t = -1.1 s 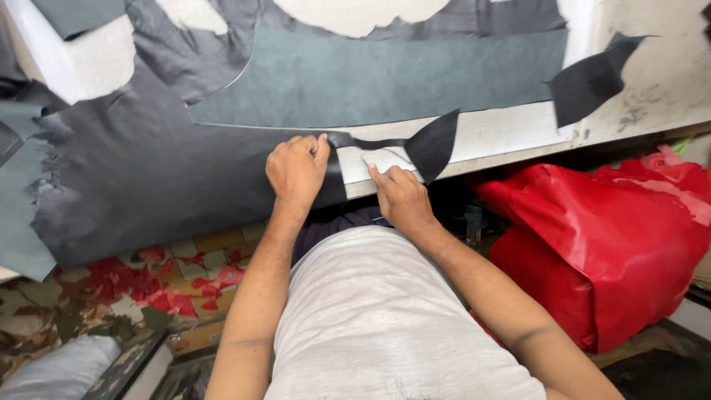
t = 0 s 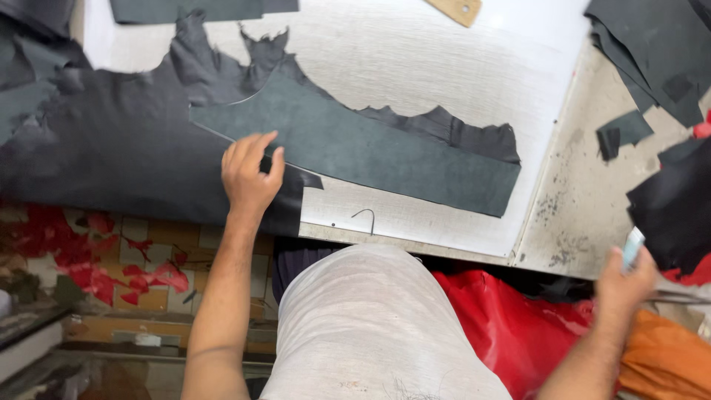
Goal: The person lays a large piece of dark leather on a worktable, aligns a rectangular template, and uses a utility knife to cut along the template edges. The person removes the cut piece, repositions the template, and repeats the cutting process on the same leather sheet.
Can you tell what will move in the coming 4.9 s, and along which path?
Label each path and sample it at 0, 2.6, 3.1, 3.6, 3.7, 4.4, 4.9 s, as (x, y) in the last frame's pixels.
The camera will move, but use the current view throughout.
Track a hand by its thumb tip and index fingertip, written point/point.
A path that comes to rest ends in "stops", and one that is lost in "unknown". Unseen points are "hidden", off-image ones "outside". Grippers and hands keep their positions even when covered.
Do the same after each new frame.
teal utility knife: (632, 249) (392, 141) (423, 146) (456, 161) (466, 159) (550, 187) (363, 163)
large black leather sheet: (133, 150) (133, 150) (133, 150) (133, 150) (133, 150) (133, 150) (153, 169)
right hand: (603, 245)/(624, 236) (418, 152)/(406, 144) (452, 162)/(436, 152) (481, 165)/(473, 160) (488, 174)/(479, 168) (567, 197)/(563, 187) (377, 172)/(376, 155)

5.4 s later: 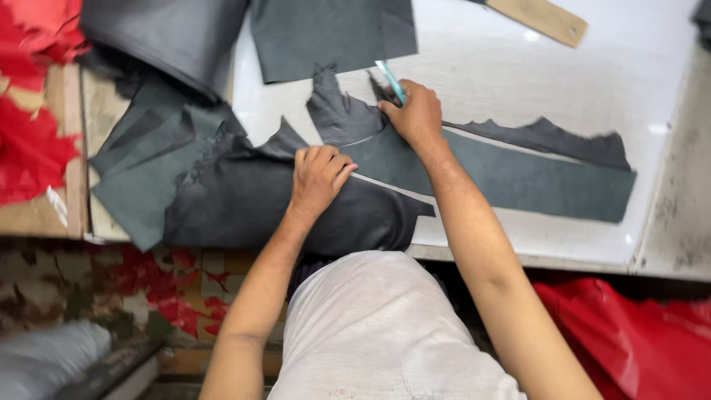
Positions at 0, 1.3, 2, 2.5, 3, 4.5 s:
teal utility knife: (390, 80) (677, 196) stops
large black leather sheet: (272, 200) (319, 237) stops
curved grey-green leather template: (494, 178) (443, 319) (504, 321) (443, 204) (505, 173) (576, 198)
curved black leather panel: hidden (475, 163) (553, 181) (553, 181) (553, 181) hidden
left hand: (348, 164)/(339, 161) (342, 377)/(313, 361) (425, 370)/(425, 362) (386, 189)/(380, 169) (477, 213)/(491, 175) (552, 197)/(516, 170)
right hand: (388, 99)/(400, 81) (606, 177)/(626, 179) (447, 268)/(415, 223) (553, 225)/(552, 212) (674, 236)/(706, 218) (576, 229)/(594, 212)

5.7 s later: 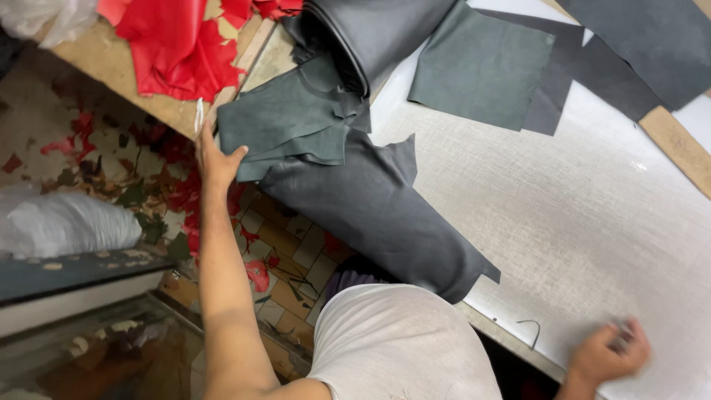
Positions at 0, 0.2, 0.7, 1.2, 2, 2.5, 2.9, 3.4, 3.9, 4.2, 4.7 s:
large black leather sheet: (378, 217) (393, 202) (454, 223) (492, 279) (508, 164) (499, 191) (507, 210) (502, 215) (609, 377) (385, 276) (397, 378)
left hand: (244, 144)/(205, 114) (294, 155)/(290, 144) (405, 196)/(408, 156) (439, 185)/(430, 177) (339, 137)/(336, 127) (406, 103)/(394, 99) (367, 117)/(366, 110) (376, 160)/(366, 139) outside/(452, 365) (409, 346)/(418, 321) (161, 202)/(178, 201)
right hand: (610, 327)/(626, 319) (491, 274)/(516, 259) (537, 277)/(548, 279) (588, 339)/(604, 339) (558, 355)/(553, 351) (517, 363)/(508, 358) (548, 399)/(544, 392) (542, 390)/(562, 394) (471, 325)/(469, 303) (381, 385)/(366, 368) outside/(512, 392)

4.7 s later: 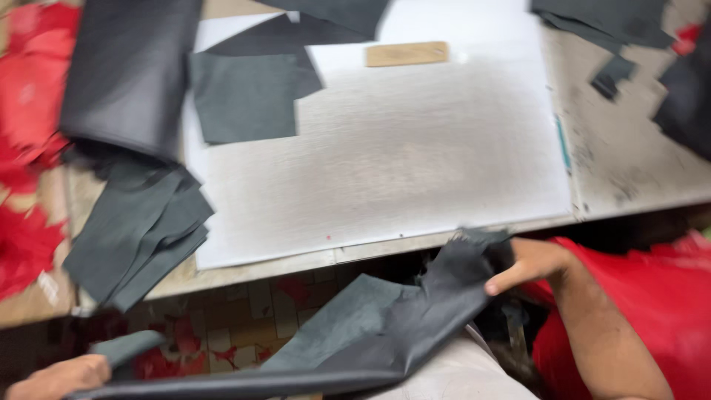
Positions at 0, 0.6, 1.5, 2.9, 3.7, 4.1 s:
teal utility knife: (562, 142) (562, 142) (562, 142) (562, 142) (530, 123) (567, 91)
large black leather sheet: (389, 333) (366, 173) (361, 163) (356, 188) (359, 173) (359, 173)
left hand: (94, 379)/(109, 367) (306, 113)/(287, 80) (257, 218)/(246, 214) (429, 174)/(428, 144) (435, 139)/(431, 124) (432, 131)/(429, 118)
right hand: (491, 288)/(466, 261) (507, 147)/(513, 145) (487, 162)/(507, 139) (522, 142)/(526, 132) (528, 145)/(538, 136) (547, 107)/(556, 88)

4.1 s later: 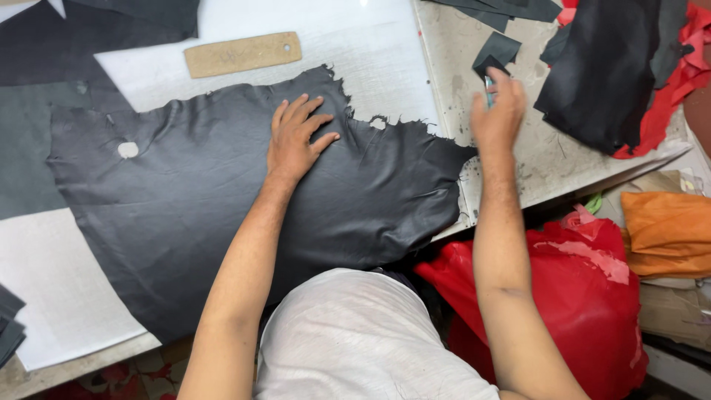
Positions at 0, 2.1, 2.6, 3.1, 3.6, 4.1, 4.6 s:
teal utility knife: (489, 91) (451, 117) stops
large black leather sheet: (244, 194) (244, 194) (244, 194) (244, 194) (244, 194) (244, 194) (229, 130)
rectangular grey-green leather template: (24, 150) hidden outside (43, 304) (201, 224) (257, 201) (243, 208)
right hand: (469, 97)/(480, 73) (349, 184)/(369, 152) (183, 313)/(169, 274) (157, 257)/(135, 256) (279, 221)/(298, 167) (377, 196)/(401, 161) (354, 158)/(381, 126)

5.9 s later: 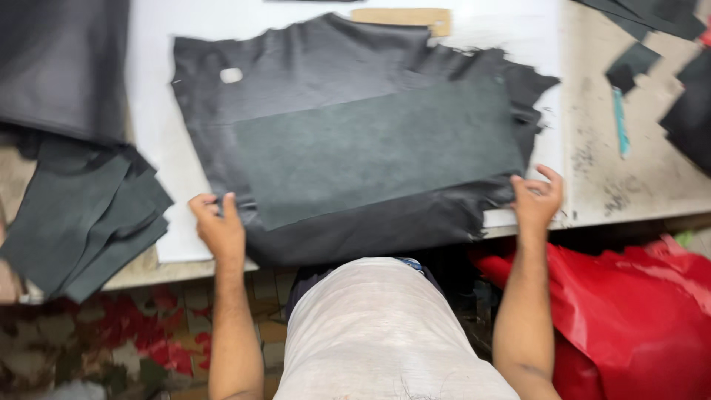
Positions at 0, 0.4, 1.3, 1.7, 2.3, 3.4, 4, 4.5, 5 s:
large black leather sheet: (344, 83) (342, 97) (342, 97) (342, 97) (342, 97) (342, 97) (376, 84) (413, 87) (419, 92)
rectangular grey-green leather template: (378, 152) (401, 169) (381, 165) (387, 160) (301, 195) (363, 161) (365, 175) stops
left hand: (230, 198)/(211, 200) (294, 199)/(268, 175) (298, 178)/(275, 127) (296, 171)/(272, 126) (298, 164)/(281, 118) (316, 143)/(296, 104) (471, 68)/(454, 60) (418, 65)/(425, 38) (400, 71)/(387, 33)
right hand: (512, 179)/(536, 166) (494, 180)/(505, 163) (489, 176)/(504, 172) (502, 157)/(520, 145) (361, 288)/(333, 291) (561, 160)/(572, 142) (458, 161)/(477, 129) (452, 164)/(476, 129) (449, 167)/(472, 132)

